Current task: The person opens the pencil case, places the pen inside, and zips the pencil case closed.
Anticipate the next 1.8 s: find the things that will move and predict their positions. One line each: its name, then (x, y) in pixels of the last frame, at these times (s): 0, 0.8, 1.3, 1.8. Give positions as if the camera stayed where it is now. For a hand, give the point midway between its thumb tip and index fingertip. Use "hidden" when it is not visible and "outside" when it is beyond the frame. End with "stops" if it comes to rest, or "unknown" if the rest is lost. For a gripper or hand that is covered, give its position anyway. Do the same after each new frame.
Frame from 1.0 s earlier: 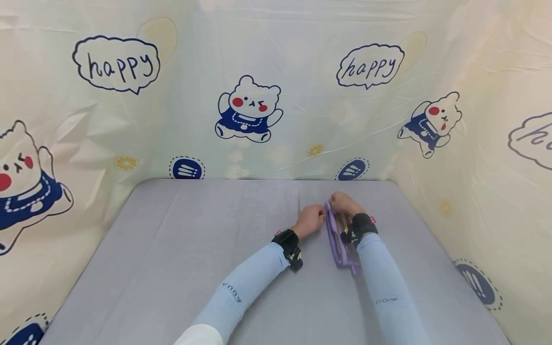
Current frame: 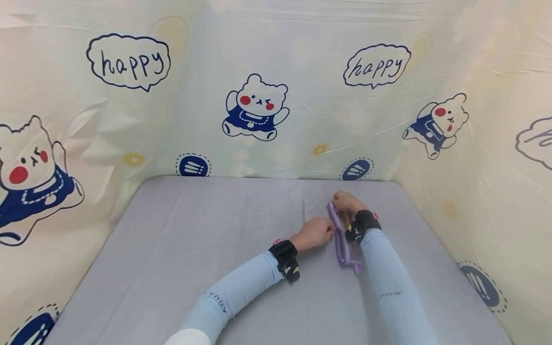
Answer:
left hand: (325, 235) (324, 252) (327, 268) (324, 263)

